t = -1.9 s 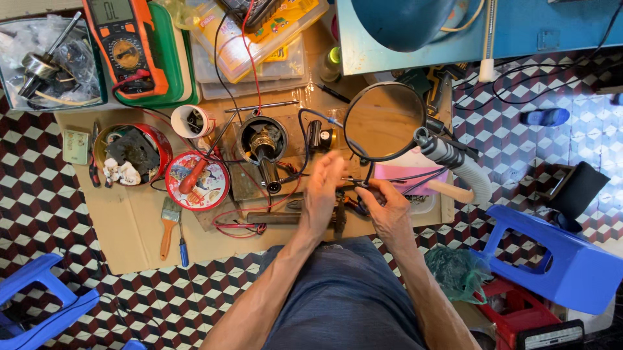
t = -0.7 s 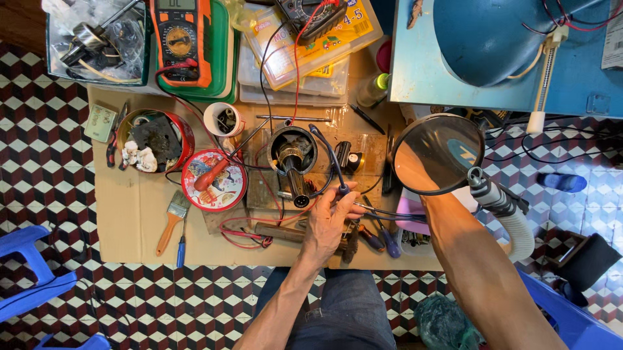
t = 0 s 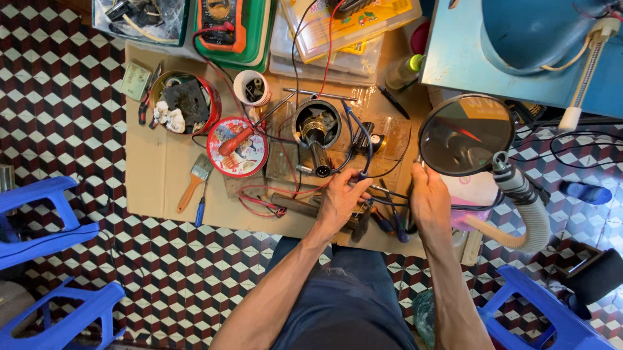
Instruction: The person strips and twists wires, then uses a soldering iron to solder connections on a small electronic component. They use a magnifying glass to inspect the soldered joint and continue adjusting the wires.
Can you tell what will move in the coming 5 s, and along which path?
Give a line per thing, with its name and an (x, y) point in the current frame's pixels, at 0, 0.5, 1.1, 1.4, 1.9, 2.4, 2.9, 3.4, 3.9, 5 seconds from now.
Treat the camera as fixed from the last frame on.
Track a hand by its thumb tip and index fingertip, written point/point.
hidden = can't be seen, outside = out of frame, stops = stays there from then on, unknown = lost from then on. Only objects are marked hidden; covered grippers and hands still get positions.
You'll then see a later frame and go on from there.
black audio cable with metal jack plug: (363, 174) (389, 191) (379, 179) (378, 177) (380, 179) (381, 182) (382, 184) (385, 184) (388, 190) (386, 181)
green utility knife: (420, 167) (426, 246) (417, 237) (415, 235) (408, 240) (408, 244) (410, 245) (416, 241) (418, 240) (416, 230)
left hand: (371, 182)/(368, 176) (389, 203)/(392, 190) (381, 183)/(379, 181) (381, 181)/(380, 174) (377, 187)/(380, 174) (376, 187)/(382, 175) (380, 191)/(382, 178) (384, 194)/(383, 184) (389, 200)/(383, 188) (384, 189)/(384, 180)
right hand: (420, 169)/(415, 170) (431, 220)/(409, 216) (414, 204)/(405, 185) (411, 199)/(402, 181) (393, 202)/(391, 181) (389, 206)/(386, 184) (397, 205)/(391, 187) (413, 197)/(398, 190) (399, 186)/(397, 197) (402, 178)/(396, 198)

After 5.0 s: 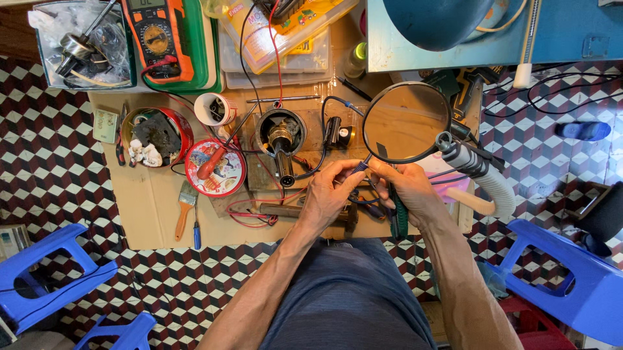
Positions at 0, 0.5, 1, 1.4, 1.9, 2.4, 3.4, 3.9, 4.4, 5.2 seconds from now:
black audio cable with metal jack plug: (361, 166) (357, 168) (354, 172) (355, 172) (357, 171) (358, 171) (359, 187) (361, 186) (362, 184) (380, 187)
green utility knife: (399, 209) (403, 225) (399, 226) (395, 225) (395, 224) (394, 225) (395, 215) (385, 211) (388, 210) (417, 232)
left hand: (360, 175)/(359, 165) (354, 177)/(357, 166) (352, 180)/(359, 164) (352, 181)/(357, 169) (354, 179)/(356, 165) (352, 177)/(361, 164) (353, 170)/(359, 175) (354, 174)/(349, 169) (353, 173)/(354, 163) (326, 140)/(337, 132)
right hand: (375, 161)/(375, 181) (394, 194)/(384, 185) (394, 189)/(376, 183) (390, 191)/(374, 183) (388, 190)/(380, 172) (387, 190)/(379, 175) (370, 206)/(373, 199) (363, 198)/(367, 196) (367, 198)/(371, 196) (400, 225)/(404, 219)

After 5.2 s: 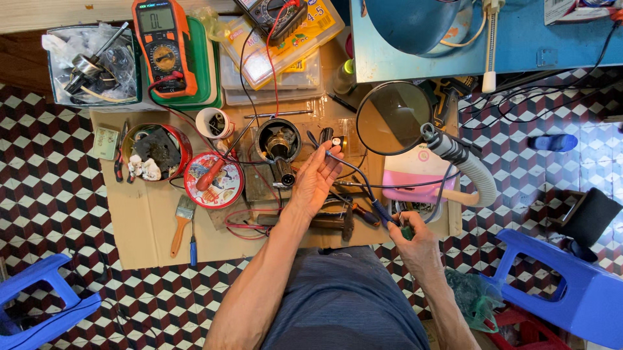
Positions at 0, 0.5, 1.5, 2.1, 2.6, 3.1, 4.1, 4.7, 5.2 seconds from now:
black audio cable with metal jack plug: (371, 192) (382, 185) (374, 193) (366, 183) (364, 179) (362, 181) (351, 161) (350, 151) (352, 154)
green utility knife: (408, 231) (417, 229) (414, 223) (407, 210) (400, 207) (391, 208) (377, 221) (357, 209) (332, 196)
left hand: (319, 151)/(328, 145) (322, 154)/(327, 144) (342, 152)/(343, 140) (356, 167)/(356, 164) (348, 175)/(358, 165) (352, 179)/(358, 171) (335, 144)/(341, 144) (337, 139)/(344, 140) (340, 138)/(344, 143)
right hand: (392, 225)/(395, 221) (400, 220)/(401, 215) (390, 215)/(390, 210) (382, 199)/(381, 197) (378, 195)/(373, 198) (374, 194)/(365, 196) (363, 199)/(365, 196) (348, 197)/(351, 190) (362, 155)/(359, 157)

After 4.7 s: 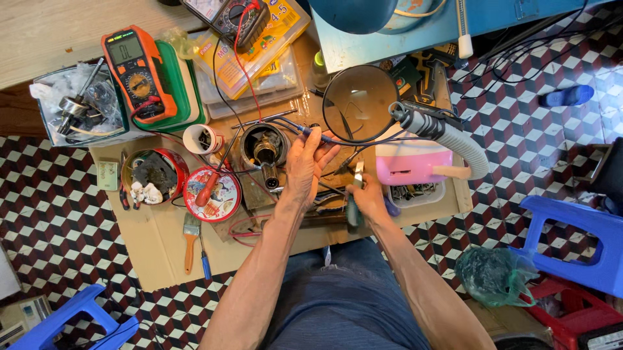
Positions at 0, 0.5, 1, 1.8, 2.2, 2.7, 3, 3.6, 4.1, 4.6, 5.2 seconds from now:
black audio cable with metal jack plug: (331, 141) (338, 143) (378, 151) (354, 148) (347, 145) (348, 146) (345, 144) (346, 146) (345, 148) (346, 148) (337, 154)
green utility knife: (354, 197) (329, 193) stops
left hand: (314, 131)/(324, 130) (317, 130)/(325, 133) (328, 158)/(328, 147) (319, 149)/(330, 148) (320, 142)/(328, 143) (326, 139)/(333, 145) (317, 138)/(330, 141) (324, 142)/(333, 140) (324, 143)/(331, 142) (323, 146)/(331, 144) (314, 153)/(321, 151)
right hand: (347, 185)/(350, 178) (352, 141)/(351, 144) (376, 149)/(368, 154) (362, 146)/(356, 150) (338, 149)/(342, 145) (333, 149)/(332, 145) (329, 148)/(327, 137) (331, 150)/(334, 144) (333, 150)/(335, 142) (331, 152)/(337, 147) (329, 163)/(334, 157)

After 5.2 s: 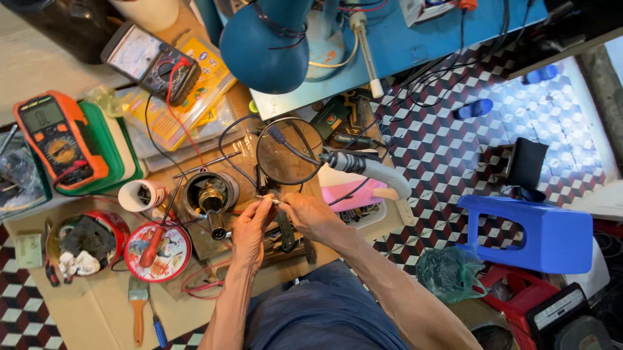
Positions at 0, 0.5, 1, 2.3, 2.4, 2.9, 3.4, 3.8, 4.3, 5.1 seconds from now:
black audio cable with metal jack plug: (287, 199) (291, 207) (300, 217) (308, 206) (306, 208) (297, 200) (301, 197) (299, 200) (300, 198) (295, 195)
left hand: (266, 203)/(272, 198) (272, 206)/(278, 201) (281, 216)/(288, 209) (270, 213)/(275, 204) (273, 213)/(278, 203) (268, 206)/(274, 198) (271, 202)/(274, 192) (271, 201)/(275, 196) (273, 196)/(274, 195) (266, 192)/(270, 190)
right hand: (281, 210)/(285, 203) (286, 216)/(295, 206) (290, 224)/(306, 209) (318, 211)/(317, 200) (310, 212)/(308, 198) (305, 205)/(304, 198) (317, 203)/(310, 194) (314, 204)/(310, 198) (313, 199)/(312, 204) (312, 193)/(310, 203)

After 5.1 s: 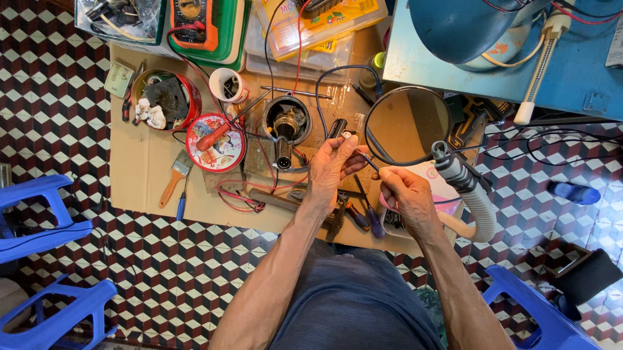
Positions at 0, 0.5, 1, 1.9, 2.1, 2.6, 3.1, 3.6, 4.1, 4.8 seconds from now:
black audio cable with metal jack plug: (371, 163) (373, 160) (372, 160) (370, 150) (368, 141) (372, 110) stops
left hand: (349, 142)/(350, 142) (349, 139)/(354, 136) (360, 154)/(367, 142) (364, 136)/(366, 130) (364, 128)/(367, 121) (365, 104)/(375, 99) (361, 103)/(371, 96) (362, 105)/(372, 96) (363, 106)/(373, 100) (366, 110)/(370, 105)
right hand: (387, 172)/(376, 180) (387, 169)/(379, 179) (388, 166)/(378, 159) (381, 151)/(367, 158) (380, 142)/(367, 149) (378, 126)/(372, 131) (373, 133)/(369, 135) (371, 134)/(369, 137) (373, 131)/(368, 135) (371, 128)/(361, 142)

